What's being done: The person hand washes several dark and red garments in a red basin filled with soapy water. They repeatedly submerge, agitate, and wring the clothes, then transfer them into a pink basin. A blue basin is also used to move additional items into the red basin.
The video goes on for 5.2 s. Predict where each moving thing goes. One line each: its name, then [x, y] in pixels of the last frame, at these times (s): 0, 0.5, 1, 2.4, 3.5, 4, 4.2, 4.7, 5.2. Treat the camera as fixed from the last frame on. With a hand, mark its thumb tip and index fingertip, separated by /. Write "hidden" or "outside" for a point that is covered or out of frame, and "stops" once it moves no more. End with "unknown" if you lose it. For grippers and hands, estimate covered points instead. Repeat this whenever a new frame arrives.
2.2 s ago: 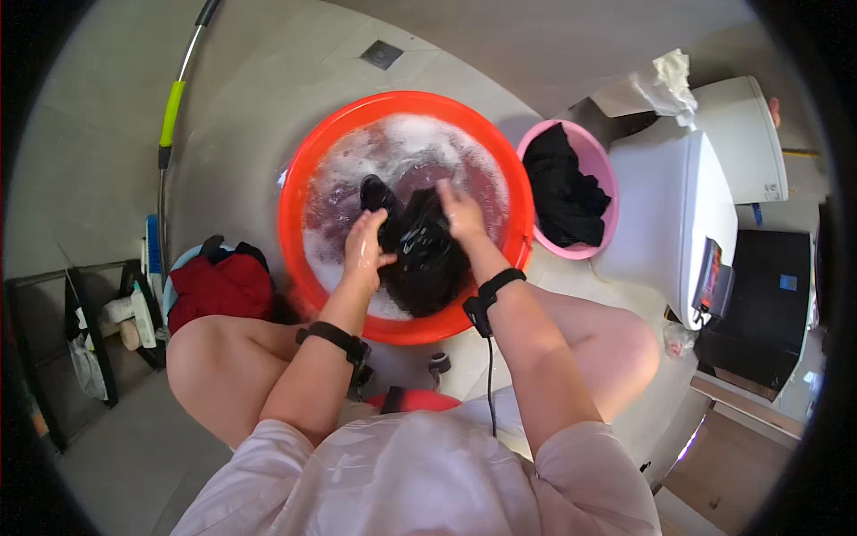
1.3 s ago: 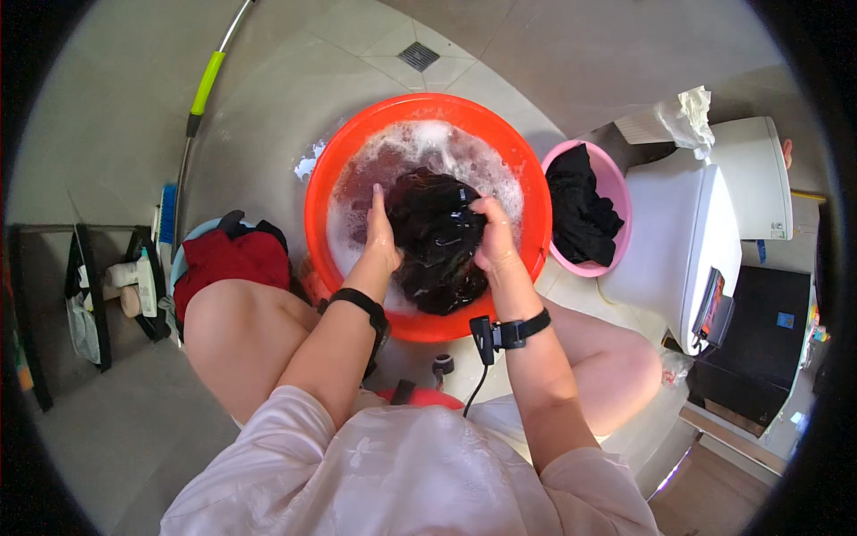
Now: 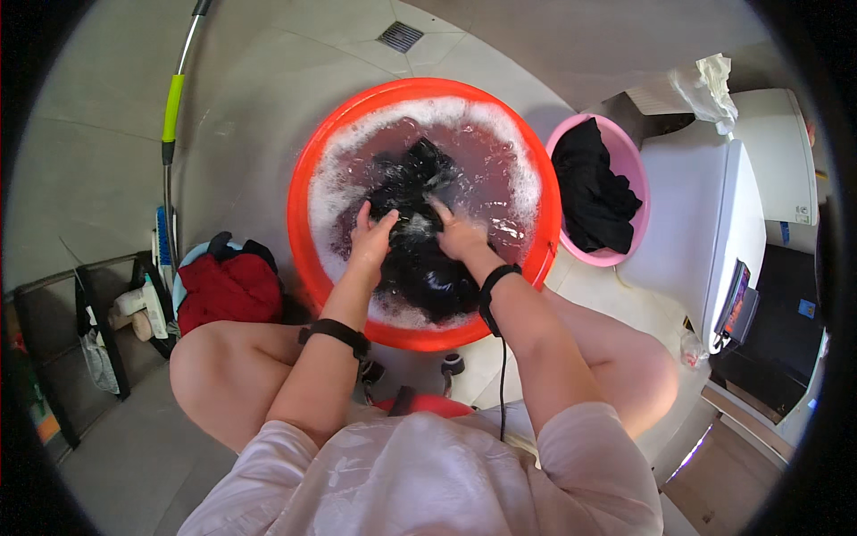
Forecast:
black garment: [422, 234] [420, 253] [414, 249] [406, 243] [412, 217] [408, 236] [415, 230] [435, 223] [411, 221]
left hand: [396, 213]/[362, 205] [366, 184]/[379, 190] [395, 204]/[397, 188] [354, 189]/[410, 178] [396, 213]/[363, 207] [351, 182]/[409, 184] [382, 191]/[425, 184] [383, 200]/[365, 181] [400, 232]/[369, 222]
right hand: [442, 237]/[439, 197] [421, 241]/[430, 202] [410, 200]/[427, 191] [379, 319]/[413, 258] [441, 246]/[448, 227] [398, 302]/[402, 271] [368, 283]/[393, 255] [492, 184]/[511, 182] [449, 239]/[453, 214]

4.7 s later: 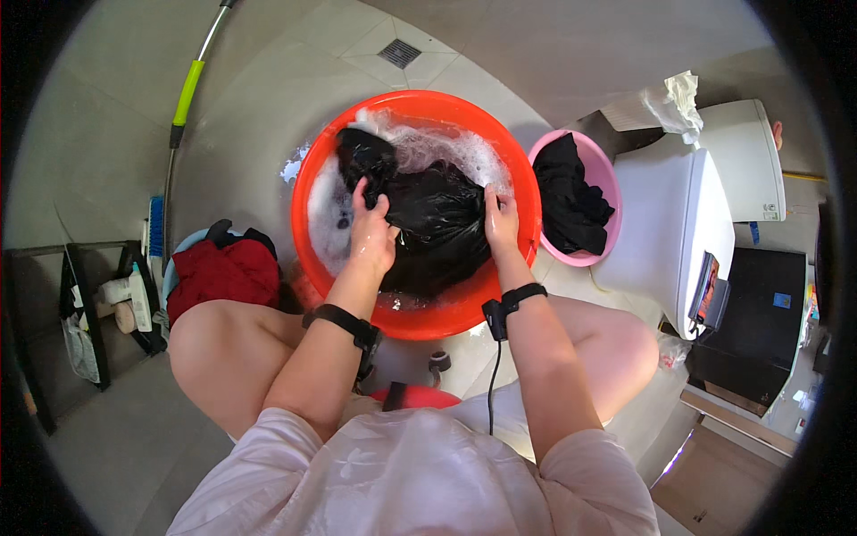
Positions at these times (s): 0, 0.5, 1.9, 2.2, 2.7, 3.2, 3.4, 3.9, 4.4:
black garment: [428, 221] [402, 223] [433, 240] [451, 227] [429, 253] [434, 297] [437, 291] [402, 287] [445, 283]
left hand: [385, 195]/[368, 179] [395, 229]/[364, 222] [460, 289]/[445, 280] [377, 180]/[378, 204] [392, 263]/[448, 288] [402, 255]/[451, 246] [415, 253]/[459, 254] [397, 266]/[435, 249] [430, 264]/[463, 254]
right hand: [480, 188]/[496, 189] [436, 242]/[440, 219] [432, 250]/[459, 233] [485, 173]/[505, 138] [424, 269]/[455, 228] [457, 302]/[449, 277] [471, 296]/[448, 275] [420, 350]/[406, 320] [477, 337]/[503, 317]

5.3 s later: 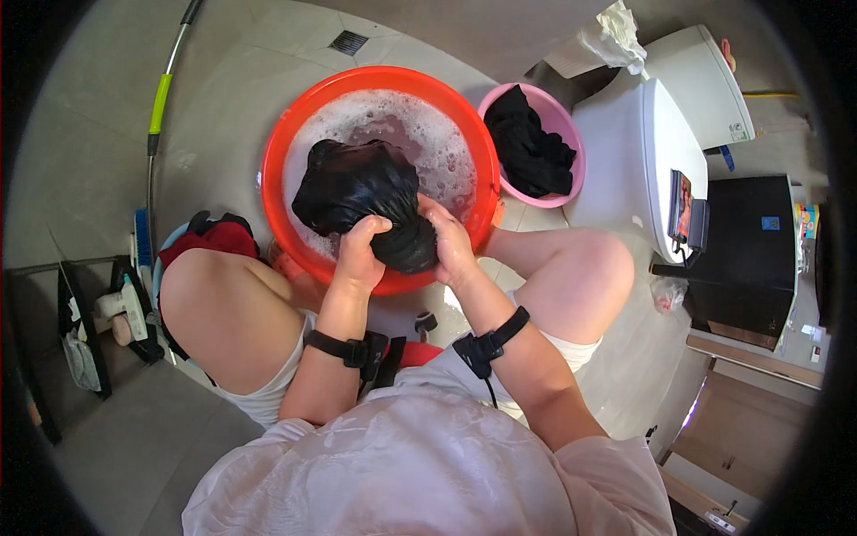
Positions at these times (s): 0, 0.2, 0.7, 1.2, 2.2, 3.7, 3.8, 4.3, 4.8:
black garment: [368, 198] [368, 201] [377, 209] [377, 222] [411, 229] [387, 231] [397, 225] [387, 243] [371, 270]
left hand: [377, 221]/[385, 214] [379, 223]/[397, 201] [393, 243]/[408, 234] [371, 208]/[397, 204] [380, 230]/[441, 258] [379, 209]/[392, 208] [386, 214]/[397, 212] [425, 252]/[438, 247] [421, 237]/[416, 213]
right hand: [425, 205]/[410, 199] [425, 209]/[408, 212] [404, 227]/[373, 256] [422, 211]/[387, 234] [435, 190]/[412, 179] [490, 180]/[456, 175] [476, 191]/[432, 180] [418, 189]/[420, 166] [417, 203]/[437, 184]

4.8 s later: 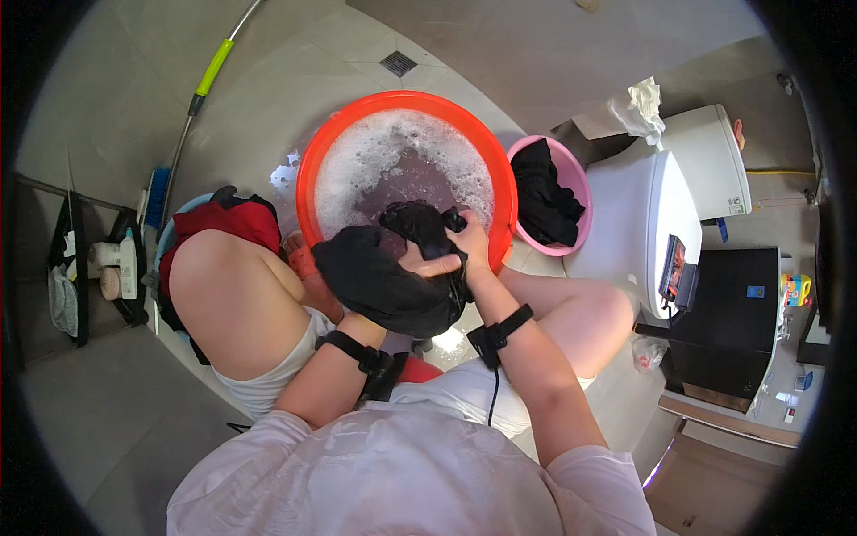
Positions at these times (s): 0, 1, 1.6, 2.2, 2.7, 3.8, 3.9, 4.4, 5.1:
black garment: [395, 279] [439, 289] [422, 311] [393, 285] [373, 261] [544, 186] stops
left hand: [446, 258]/[442, 236] [456, 258]/[473, 250] [448, 272]/[455, 266] [433, 275]/[437, 273] [419, 239]/[442, 233] [284, 123]/[300, 101] [169, 139]/[195, 111] [176, 295]/[166, 298] [257, 273]/[201, 266]
right hand: [440, 227]/[461, 215] [516, 213]/[473, 177] [417, 237]/[428, 228] [416, 226]/[429, 211] [446, 318]/[438, 251] [716, 452]/[733, 448] [685, 518]/[694, 530] outside [365, 243]/[350, 236]

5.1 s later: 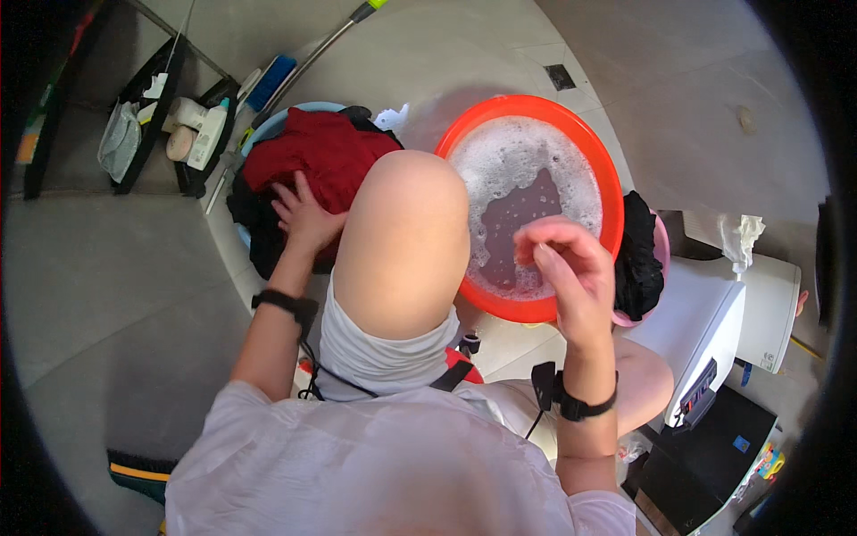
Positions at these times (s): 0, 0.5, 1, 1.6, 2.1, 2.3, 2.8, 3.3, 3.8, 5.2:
red garment: [319, 154] [311, 152] outside [696, 183] [519, 189] [536, 176] stops
long black garment: hidden [280, 239] [330, 86] [561, 236] [469, 227] [521, 250] [514, 195] [516, 214] [508, 237] [530, 267]
blue basin: [305, 181] [305, 181] [305, 181] [305, 181] [305, 181] [305, 181] [308, 190] [364, 110] [387, 97] [387, 97]
charcoal black garment: [264, 228] [264, 228] [264, 228] [264, 228] [264, 228] [264, 228] [264, 228] [264, 228] [409, 93] [667, 198]
left hand: [356, 207]/[296, 171] [265, 132]/[265, 109] unknown
right hand: [538, 255]/[529, 242] [533, 257]/[528, 249] [532, 239]/[534, 224] [617, 197]/[614, 179] [537, 205]/[569, 195] [423, 230]/[428, 174] [566, 201]/[561, 202] [552, 244]/[581, 216] [499, 256]/[500, 232] [637, 208]/[608, 197]

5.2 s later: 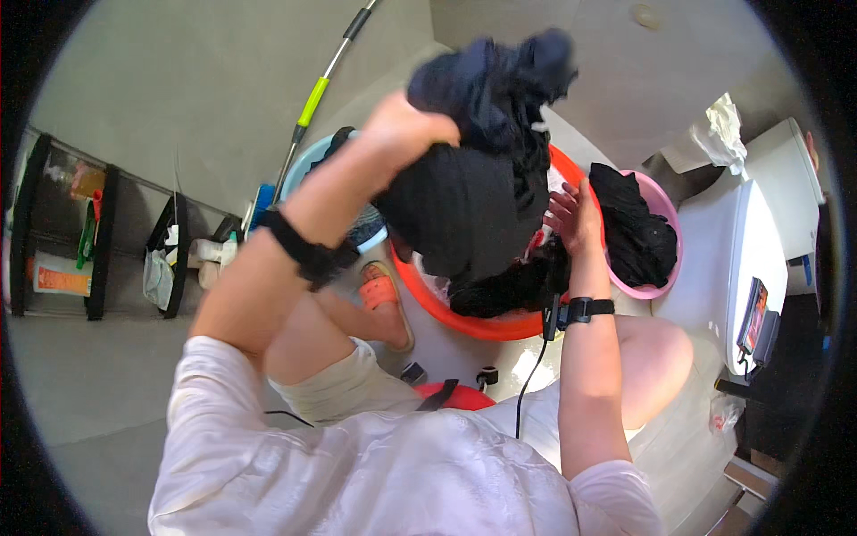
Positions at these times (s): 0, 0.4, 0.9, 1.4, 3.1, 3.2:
charcoal black garment: [475, 161] [511, 213] [500, 200] [498, 200] [507, 207] [507, 207]
gray garment: [359, 221] [359, 221] [342, 201] [348, 197] [419, 211] [422, 217]
left hand: [453, 140]/[454, 115] [467, 192]/[444, 176] [367, 239]/[330, 207] [335, 213]/[329, 196] [364, 227]/[334, 190] [362, 227]/[339, 191]
right hand: [585, 178]/[562, 183] [468, 258]/[493, 202] [462, 253]/[469, 208] [466, 258]/[469, 220] [454, 271]/[449, 252] [455, 273]/[453, 262]

